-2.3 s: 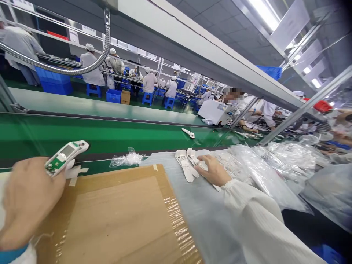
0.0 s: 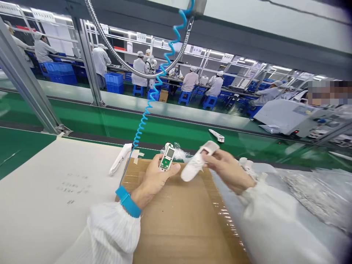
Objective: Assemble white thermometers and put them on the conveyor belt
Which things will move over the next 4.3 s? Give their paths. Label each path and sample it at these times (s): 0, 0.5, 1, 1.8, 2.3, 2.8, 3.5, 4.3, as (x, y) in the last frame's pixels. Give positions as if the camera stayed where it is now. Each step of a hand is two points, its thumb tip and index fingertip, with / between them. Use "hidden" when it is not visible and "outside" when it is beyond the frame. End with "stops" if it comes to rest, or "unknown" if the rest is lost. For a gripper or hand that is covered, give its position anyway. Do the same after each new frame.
white thermometer body: (167, 158) (163, 144) (194, 150) (196, 151) (195, 157) (146, 123) (132, 116) (132, 116)
white thermometer front cover: (199, 161) (173, 160) (178, 158) (180, 161) (173, 166) hidden hidden hidden
white thermometer body: (217, 136) (217, 136) (217, 136) (217, 136) (217, 136) (217, 136) (179, 123) (183, 167)
left hand: (181, 164)/(171, 159) (162, 151)/(165, 150) (177, 161)/(173, 156) (180, 168)/(173, 152) (169, 167)/(164, 160) (142, 127)/(139, 129) (160, 155)/(160, 152) (174, 173)/(172, 174)
right hand: (201, 154)/(200, 154) (181, 156)/(177, 149) (182, 160)/(179, 150) (189, 151)/(178, 154) (189, 153)/(177, 156) (178, 161)/(176, 158) (180, 128)/(181, 126) (182, 172)/(180, 173)

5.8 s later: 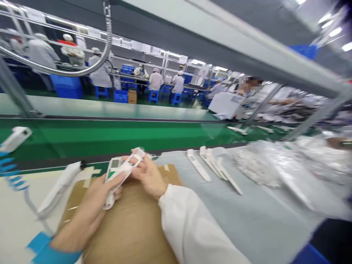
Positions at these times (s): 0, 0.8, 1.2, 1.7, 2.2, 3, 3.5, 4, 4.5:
white thermometer body: (113, 173) (125, 182) (130, 168) (133, 171) (142, 180) (117, 176) (83, 137) (53, 141) (53, 141)
white thermometer front cover: (125, 172) (138, 182) (136, 172) (137, 174) (146, 182) (127, 174) hidden hidden hidden
white thermometer body: (61, 187) (61, 187) (61, 187) (61, 187) (61, 187) (61, 187) (76, 177) (96, 166) (129, 177)
left hand: (127, 173)/(123, 181) (138, 187)/(137, 191) (132, 176)/(133, 166) (136, 179)/(136, 165) unknown
right hand: (128, 173)/(131, 154) (151, 173)/(142, 164) (141, 170)/(138, 161) (143, 166)/(140, 159) (155, 155)/(147, 168) (145, 160)/(139, 162) (141, 166)/(141, 166) (139, 168)/(139, 168) (140, 173)/(140, 178)

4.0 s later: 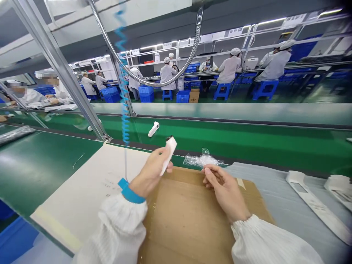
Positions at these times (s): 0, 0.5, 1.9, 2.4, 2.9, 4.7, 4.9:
white thermometer body: (168, 154) (194, 174) (177, 157) (186, 158) (193, 166) (156, 131) (152, 132)
white thermometer front cover: (318, 208) (318, 208) (292, 180) (239, 168) (193, 169) hidden hidden
left hand: (174, 150)/(172, 154) (196, 178)/(199, 184) (185, 163)/(183, 166) (185, 161)/(191, 164) (196, 174)/(196, 162) (160, 140)/(158, 136) (170, 151)/(167, 149)
right hand: (205, 168)/(203, 169) (206, 175)/(204, 179) (276, 172)/(281, 174) (239, 161)/(242, 155) (203, 163)/(198, 155) (204, 167)/(205, 168) (204, 171)/(206, 169)

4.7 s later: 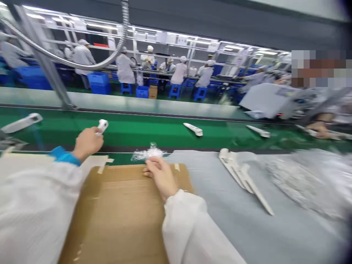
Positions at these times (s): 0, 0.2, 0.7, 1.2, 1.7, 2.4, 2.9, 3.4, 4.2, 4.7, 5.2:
white thermometer body: (101, 128) outside stops
white thermometer body: (193, 129) (193, 129) (193, 129) (193, 129) (165, 127) (43, 183) (89, 156) (78, 155) (103, 154) (105, 158) (117, 156)
white thermometer front cover: (257, 191) (257, 191) (255, 185) (216, 173) (209, 173) (188, 176) (188, 176) (212, 173) (177, 157) (127, 160) (133, 159)
left hand: (105, 138)/(103, 134) (116, 149)/(114, 148) (126, 160)/(126, 160) (125, 162)/(126, 160) (124, 162)/(127, 160) (140, 171)/(144, 172) (121, 156)/(124, 166) (127, 155)/(126, 157) (126, 154)/(133, 152) (139, 164)/(140, 158) (141, 166)/(144, 158)
right hand: (147, 160)/(150, 160) (147, 164)/(150, 161) (261, 193)/(259, 190) (213, 171)/(218, 172) (174, 132)/(176, 132) (149, 157)/(147, 160) (149, 156)/(150, 160) (210, 166)/(212, 166) (180, 147)/(181, 141) (144, 157)/(147, 145) (146, 156)/(150, 148)

